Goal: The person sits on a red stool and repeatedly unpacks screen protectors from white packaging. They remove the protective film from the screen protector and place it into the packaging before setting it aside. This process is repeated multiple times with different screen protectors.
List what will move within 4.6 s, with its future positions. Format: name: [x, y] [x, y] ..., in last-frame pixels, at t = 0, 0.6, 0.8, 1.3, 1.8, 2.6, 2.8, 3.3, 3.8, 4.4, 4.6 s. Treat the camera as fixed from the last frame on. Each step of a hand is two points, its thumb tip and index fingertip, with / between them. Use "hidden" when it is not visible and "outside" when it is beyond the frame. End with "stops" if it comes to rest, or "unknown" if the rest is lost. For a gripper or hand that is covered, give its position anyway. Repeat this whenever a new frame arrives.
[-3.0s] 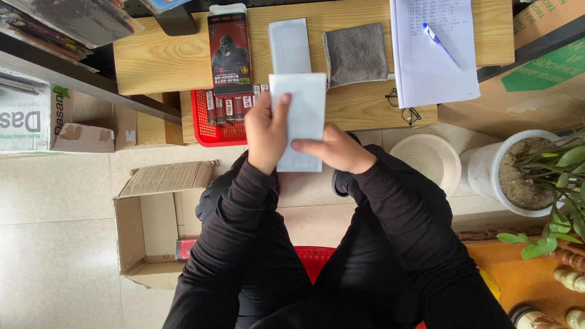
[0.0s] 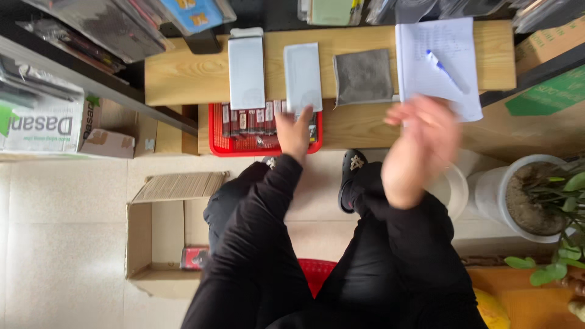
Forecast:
white paper sleeve: [303, 78] [305, 84] [311, 100] [288, 120] [294, 133] [310, 147] [340, 169] [343, 176] [345, 178] [357, 193] [359, 189]
black glass screen protector: hidden hidden hidden hidden [301, 91] [318, 92] [359, 119] [358, 122] [361, 125] [403, 120] [410, 118]
left hand: [311, 111]/[294, 117] [299, 118]/[300, 125] [305, 128]/[307, 134] [268, 110]/[304, 103] [280, 110]/[327, 119] [290, 123]/[335, 127] [318, 143]/[363, 155] [317, 143]/[374, 161] [328, 156]/[367, 157] [345, 171]/[387, 187] [345, 165]/[387, 180]
right hand: [418, 142]/[403, 129] [331, 127]/[331, 123] [328, 123]/[330, 121] [302, 157]/[302, 170] [297, 167]/[296, 169] [358, 130]/[337, 119] [389, 132]/[345, 101] [398, 126]/[349, 100] [402, 123]/[355, 103] [459, 83]/[422, 72] [466, 83]/[438, 71]

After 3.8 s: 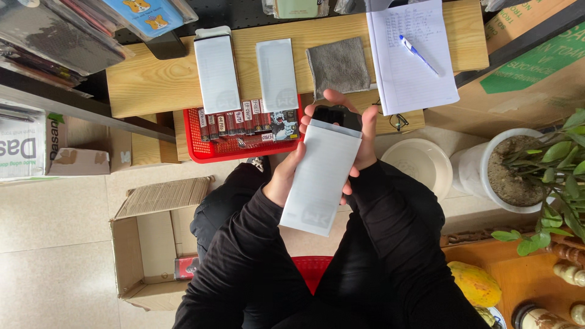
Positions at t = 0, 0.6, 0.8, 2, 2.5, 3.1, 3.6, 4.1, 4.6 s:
white paper sleeve: [320, 178] [334, 193] [335, 188] [295, 198] [247, 142] [242, 140] [274, 154] [239, 141] [257, 145]
black glass screen protector: [336, 117] [378, 108] [385, 104] [296, 146] [272, 133] [266, 131] [297, 152] [262, 128] [280, 140]
left hand: [305, 154]/[345, 149] [324, 167]/[368, 178] [323, 160]/[368, 171] [270, 126]/[301, 117] [240, 113]/[279, 101] [233, 116]/[277, 103] [278, 127]/[311, 129] [230, 111]/[278, 103] [253, 115]/[294, 108]
right hand: [377, 110]/[328, 94] [430, 64]/[392, 56] [437, 64]/[408, 53] [314, 145]/[297, 104] [280, 193]/[258, 160] [277, 209]/[254, 178] [322, 143]/[310, 102] [273, 218]/[250, 185] [286, 187]/[263, 155]

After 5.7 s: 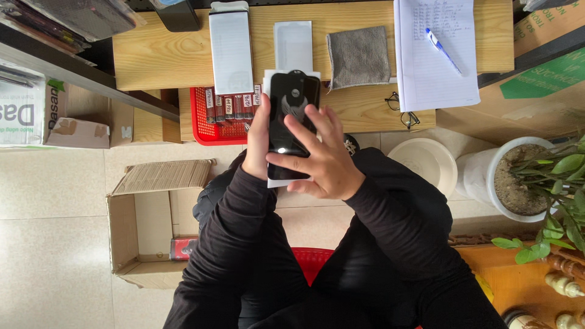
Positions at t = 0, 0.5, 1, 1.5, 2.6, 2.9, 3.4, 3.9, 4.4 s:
white paper sleeve: [269, 131] [306, 102] [312, 99] [291, 102] [286, 165] [273, 149] [264, 142] [275, 148] [274, 154]
black glass screen protector: [292, 125] [312, 147] [311, 146] [311, 139] [271, 110] [248, 101] [264, 105] [251, 104] [264, 107]
left hand: [263, 100]/[308, 95] [299, 114]/[324, 111] [306, 117]/[332, 108] [290, 117]/[328, 115] [237, 89]/[283, 75] [217, 89]/[249, 67] [228, 89]/[269, 77] [205, 87]/[251, 72] [222, 86]/[261, 78]
right hand: [290, 197]/[266, 165] [321, 160]/[303, 118] [317, 157]/[310, 109] [335, 135]/[333, 89] [312, 162]/[297, 117] [308, 179]/[289, 137] [291, 194]/[273, 156] [309, 173]/[296, 132] [299, 190]/[285, 152]

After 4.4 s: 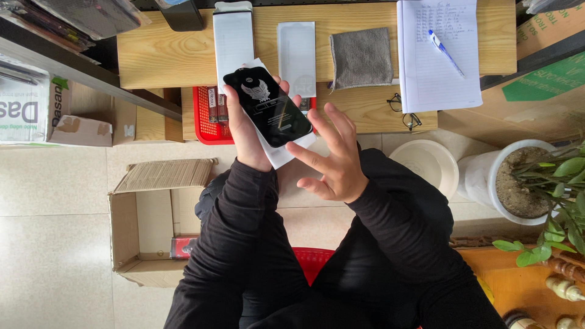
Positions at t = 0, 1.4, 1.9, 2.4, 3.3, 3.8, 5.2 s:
white paper sleeve: [276, 154] [315, 125] [301, 122] [304, 122] [304, 128] [305, 129] [320, 120]
black glass screen protector: [267, 107] [327, 132] [356, 132] [354, 139] [345, 137] [343, 136] [366, 126]
left hand: [225, 85]/[265, 77] [344, 147]/[318, 88] [316, 120]/[308, 94] [323, 116]/[322, 103] [311, 113]/[315, 103] [310, 113]/[318, 111] [318, 127]/[317, 135]
right hand: [301, 190]/[287, 152] [331, 129]/[338, 87] [384, 100]/[354, 79] [389, 109]/[345, 88] [376, 107]/[342, 88] [377, 100]/[338, 85] [395, 102]/[375, 67]

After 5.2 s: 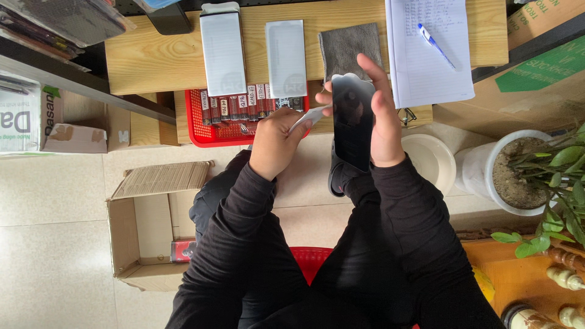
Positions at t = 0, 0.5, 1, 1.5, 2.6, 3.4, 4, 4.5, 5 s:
white paper sleeve: [309, 119] [305, 120] [308, 136] [306, 129] [308, 129] [302, 149] [309, 146] [282, 125] [299, 113]
black glass screen protector: [353, 122] [352, 125] [353, 124] [383, 94] [356, 99] hidden hidden hidden hidden
left hand: [308, 126]/[306, 133] [305, 127]/[310, 120] [310, 125]/[300, 134] [308, 121]/[310, 119] [318, 128]/[317, 125] [305, 115]/[305, 116] [323, 131]/[318, 122] [253, 91]/[261, 105] [277, 102]/[282, 121]
right hand: [379, 98]/[359, 63] [376, 94]/[362, 59] [382, 85]/[354, 63] [440, 72]/[413, 57] [400, 80]/[404, 67] [310, 131]/[309, 104] [320, 124]/[318, 110] [284, 176]/[295, 185] [285, 146]/[287, 155]

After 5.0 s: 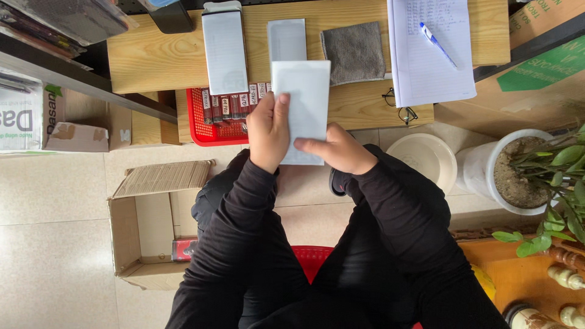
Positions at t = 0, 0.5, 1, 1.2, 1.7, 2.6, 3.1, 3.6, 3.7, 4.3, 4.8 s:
white paper sleeve: [302, 111] [328, 134] [330, 148] [330, 147] [263, 85] [227, 50] [227, 46] [225, 53] stops
white paper sleeve: [287, 42] [287, 42] [287, 42] [287, 42] [287, 42] [287, 42] [287, 42] [287, 42] [299, 58] [333, 81] hidden
left hand: [280, 100]/[284, 120] [321, 122]/[310, 136] [334, 140]/[319, 144] [333, 138]/[319, 141] [258, 83]/[233, 72] [239, 59]/[221, 53] [248, 68]/[219, 46] [286, 89]/[288, 105] [286, 89]/[288, 102] [307, 115]/[309, 120] [239, 97]/[297, 76]
right hand: [288, 144]/[289, 153] [346, 91]/[342, 118] [334, 97]/[356, 127] [340, 92]/[365, 124] [344, 84]/[347, 114] [311, 122]/[317, 130] [309, 127]/[315, 131] [318, 121]/[318, 123] [318, 121]/[319, 122] [316, 105]/[320, 118] [290, 161]/[295, 176]

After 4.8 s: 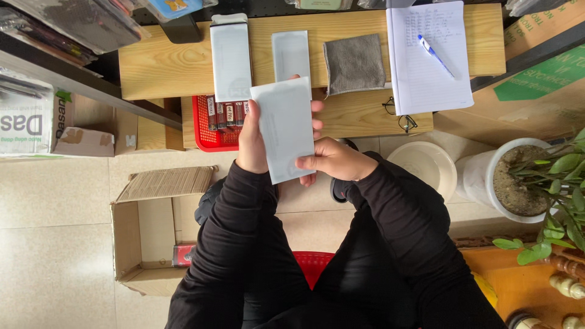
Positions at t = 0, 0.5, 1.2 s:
white paper sleeve: [285, 130] [292, 127] [322, 148]
black glass screen protector: hidden [286, 79] [322, 95]
left hand: [248, 104]/[302, 84] [247, 112]/[326, 117] [292, 116]/[339, 128]
right hand: [294, 166]/[299, 180] [293, 162]/[293, 162] [348, 111]/[341, 106]

